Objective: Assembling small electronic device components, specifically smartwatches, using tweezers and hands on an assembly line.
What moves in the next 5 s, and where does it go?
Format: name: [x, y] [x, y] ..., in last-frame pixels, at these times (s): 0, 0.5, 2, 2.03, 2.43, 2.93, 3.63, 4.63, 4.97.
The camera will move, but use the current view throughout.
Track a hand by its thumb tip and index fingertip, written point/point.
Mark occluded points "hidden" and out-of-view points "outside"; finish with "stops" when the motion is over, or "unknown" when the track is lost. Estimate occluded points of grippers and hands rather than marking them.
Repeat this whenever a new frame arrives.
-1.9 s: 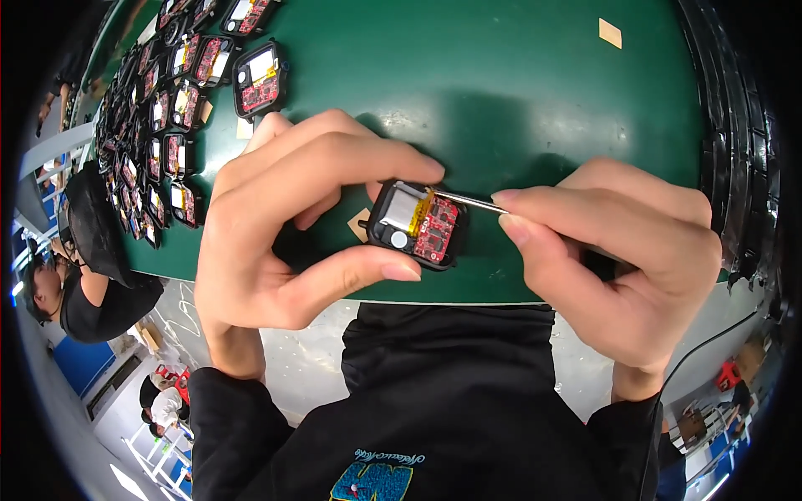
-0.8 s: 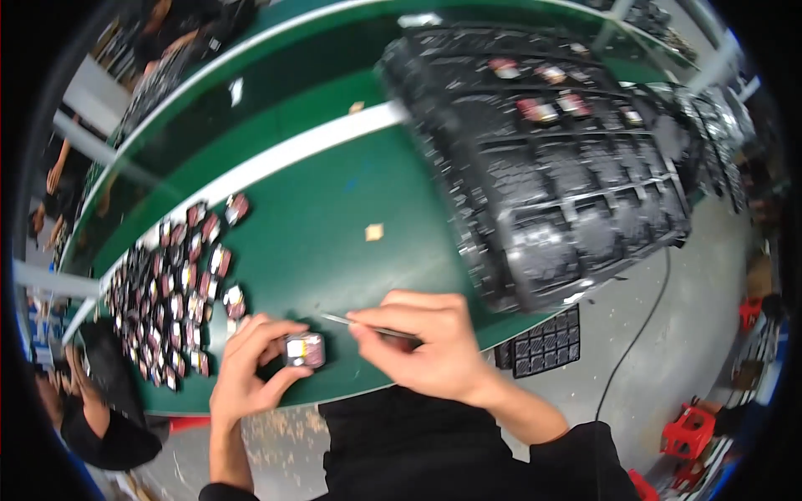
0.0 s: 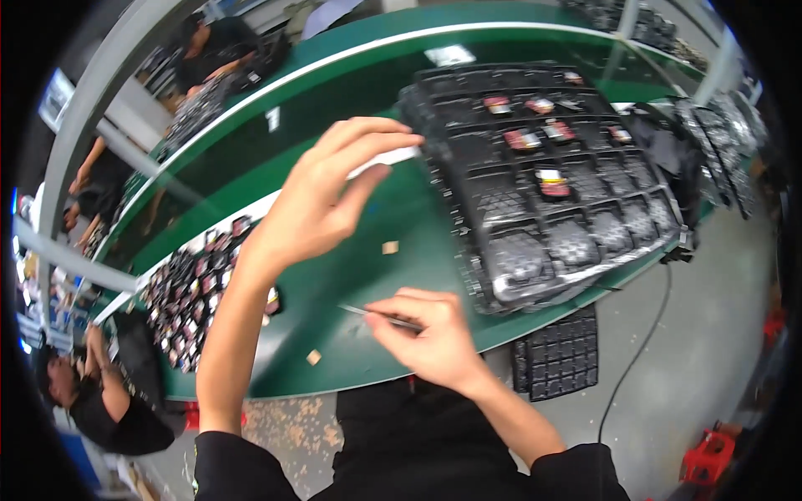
open smartwatch case with red board: [278, 229] [281, 231] [352, 323] [353, 323] [347, 329] [347, 332] [348, 335] [557, 202] [578, 170]
left hand: [375, 176]/[404, 144] [284, 247]/[277, 221] [352, 357]/[342, 302] [352, 356]/[342, 303] [344, 365]/[341, 308] [344, 363]/[341, 312] [347, 362]/[340, 315] [532, 207]/[557, 157] [424, 179]/[449, 146]
right hand: [370, 318]/[366, 307] [377, 323]/[370, 310] [393, 320]/[379, 304] stops

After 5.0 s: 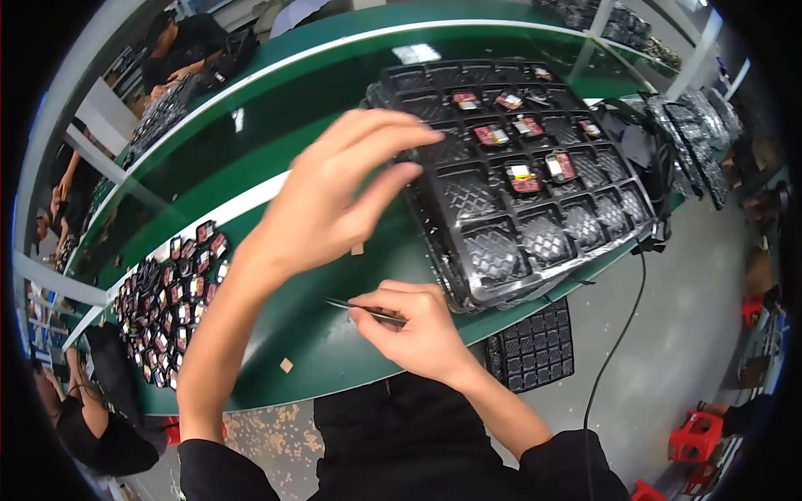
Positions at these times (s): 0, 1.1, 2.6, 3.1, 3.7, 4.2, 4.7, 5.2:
metal tweezers: [367, 311] [375, 310] [363, 327] [357, 324] [368, 329] [368, 334] [360, 322] [352, 311]
open smartwatch case with red board: [255, 306] [310, 323] [323, 333] [323, 331] [318, 337] [318, 338] [321, 309] [327, 262]
left hand: [401, 174]/[428, 139] [317, 358]/[314, 301] [327, 370]/[312, 310] [326, 368]/[312, 311] [320, 379]/[314, 317] [323, 379]/[317, 323] [324, 363]/[317, 315] [343, 294]/[323, 221]
right hand: [357, 312]/[354, 304] [372, 311]/[367, 298] [373, 329]/[355, 316] [369, 327]/[350, 315] [368, 331]/[355, 322] [368, 333]/[353, 326] [362, 320]/[362, 316] [349, 312]/[347, 305]

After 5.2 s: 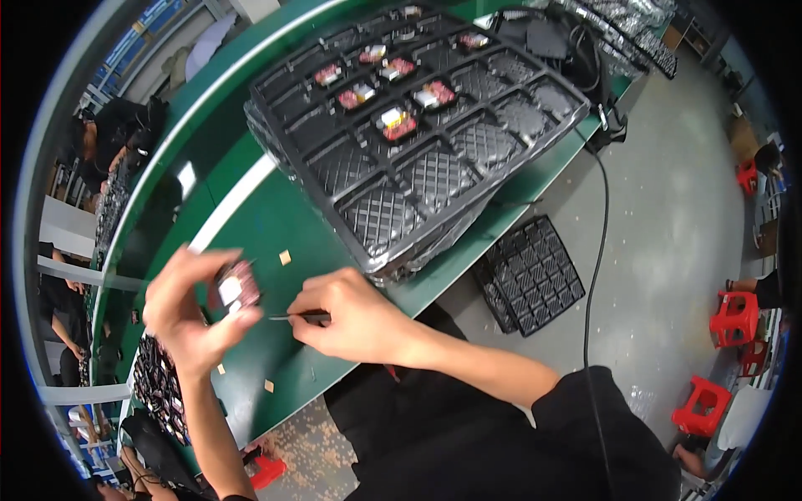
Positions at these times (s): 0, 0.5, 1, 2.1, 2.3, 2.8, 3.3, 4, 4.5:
metal tweezers: [301, 318] [301, 322] [316, 320] [318, 332] [319, 326] [326, 316] [324, 311] [315, 312] [324, 314]
open smartwatch case with red board: [237, 287] [482, 79] stops
open smartwatch case with red board: hidden hidden [172, 294] [281, 290] [284, 290] [291, 326] [289, 327] [287, 324] [285, 333]
left hand: [263, 309]/[228, 252] [424, 90]/[440, 56] [188, 294]/[176, 280] [298, 320]/[269, 273] [295, 321]/[274, 274] [305, 363]/[286, 307] [302, 364]/[283, 308] [301, 356]/[281, 309] [294, 370]/[284, 317]
right hand: [297, 321]/[295, 315] [300, 327]/[296, 320] [309, 325]/[306, 316] [313, 341]/[302, 328] [314, 334]/[304, 322] [326, 320]/[310, 311] [326, 314]/[311, 305] [328, 314]/[305, 306] [328, 318]/[311, 310]

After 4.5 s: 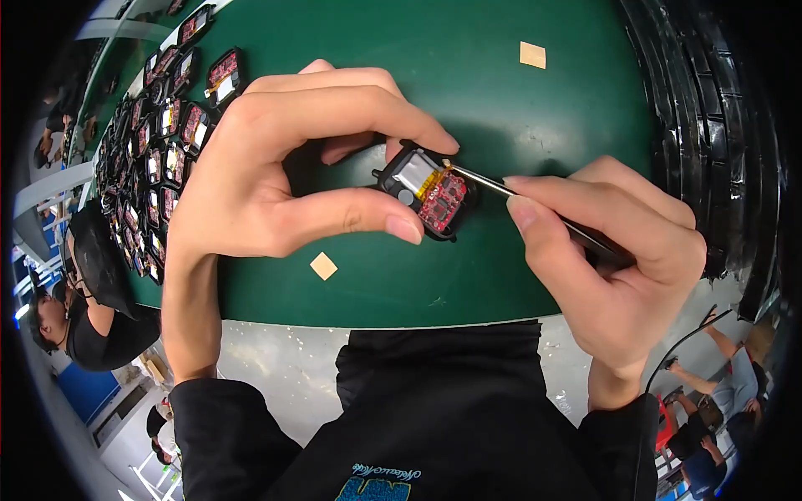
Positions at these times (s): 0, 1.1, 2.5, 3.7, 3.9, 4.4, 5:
metal tweezers: [536, 207] [524, 223] [500, 170] [523, 204] [536, 202] [540, 205] [526, 183]
open smartwatch case with red board: hidden hidden hidden outside [372, 16] [401, 116] [417, 157]
left hand: [400, 274]/[418, 145] [408, 277]/[420, 162] unknown
right hand: [528, 212]/[518, 183] [520, 224]/[505, 200] [490, 180]/[478, 149] [509, 198]/[509, 169] [516, 193]/[518, 170] [519, 204]/[520, 172] [521, 179]/[511, 161]

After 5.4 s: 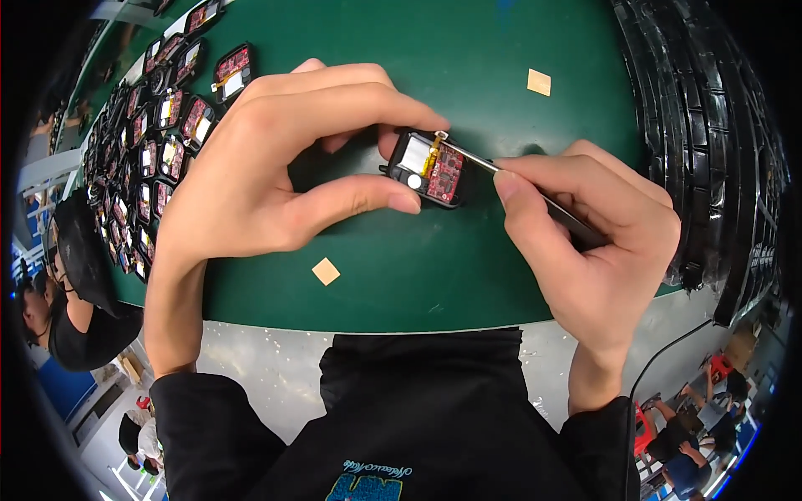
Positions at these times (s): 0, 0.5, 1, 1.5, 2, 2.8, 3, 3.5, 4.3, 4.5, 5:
metal tweezers: [521, 188] [516, 187] [520, 197] [519, 199] [516, 203] [540, 194] [546, 191] [508, 178] [499, 187] [499, 192] [524, 192]
open smartwatch case with red board: [426, 167] [429, 163] [417, 177] [417, 178] [416, 180] [413, 170] [411, 159] hidden hidden hidden hidden
open smartwatch case with red board: hidden hidden hidden hidden hidden hidden hidden outside outside outside [411, 103]
left hand: [393, 226]/[428, 127] [394, 213]/[427, 123] [387, 238]/[417, 137] [392, 234]/[420, 141] [389, 229]/[403, 146] [374, 214]/[418, 136] [392, 209]/[420, 126] unknown
right hand: [513, 186]/[509, 170] [514, 186]/[509, 155] [518, 201]/[508, 175] [516, 203]/[507, 181] [506, 203]/[499, 183] [523, 192]/[524, 178] [527, 180]/[529, 163] [500, 181]/[498, 158] [490, 189]/[486, 169] [487, 195]/[482, 172] [507, 185]/[509, 163]

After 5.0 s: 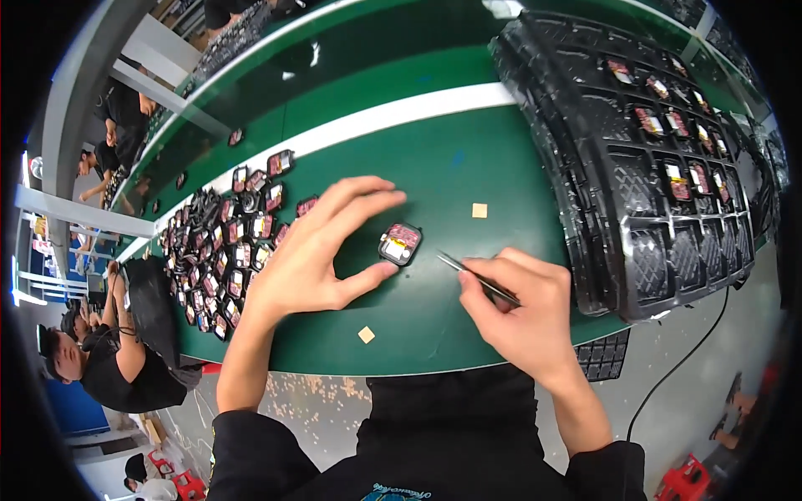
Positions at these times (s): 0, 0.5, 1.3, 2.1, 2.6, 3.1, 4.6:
metal tweezers: [479, 279] [481, 287] [471, 283] [475, 293] [472, 293] [474, 297] [462, 279]
open smartwatch case with red board: [400, 243] [419, 273] [421, 275] [415, 288] [414, 289] [415, 289] [654, 61]
left hand: [383, 269]/[399, 200] [403, 305]/[416, 250] [411, 313]/[415, 252] [400, 331]/[412, 263] [398, 326]/[410, 266] [400, 327]/[414, 269] [496, 5]/outside
right hand: [468, 277]/[468, 264] [475, 287]/[473, 273] [475, 283]/[465, 266] [476, 294]/[464, 282] [471, 293]/[461, 281] [472, 296]/[461, 284] [452, 278]/[452, 263]

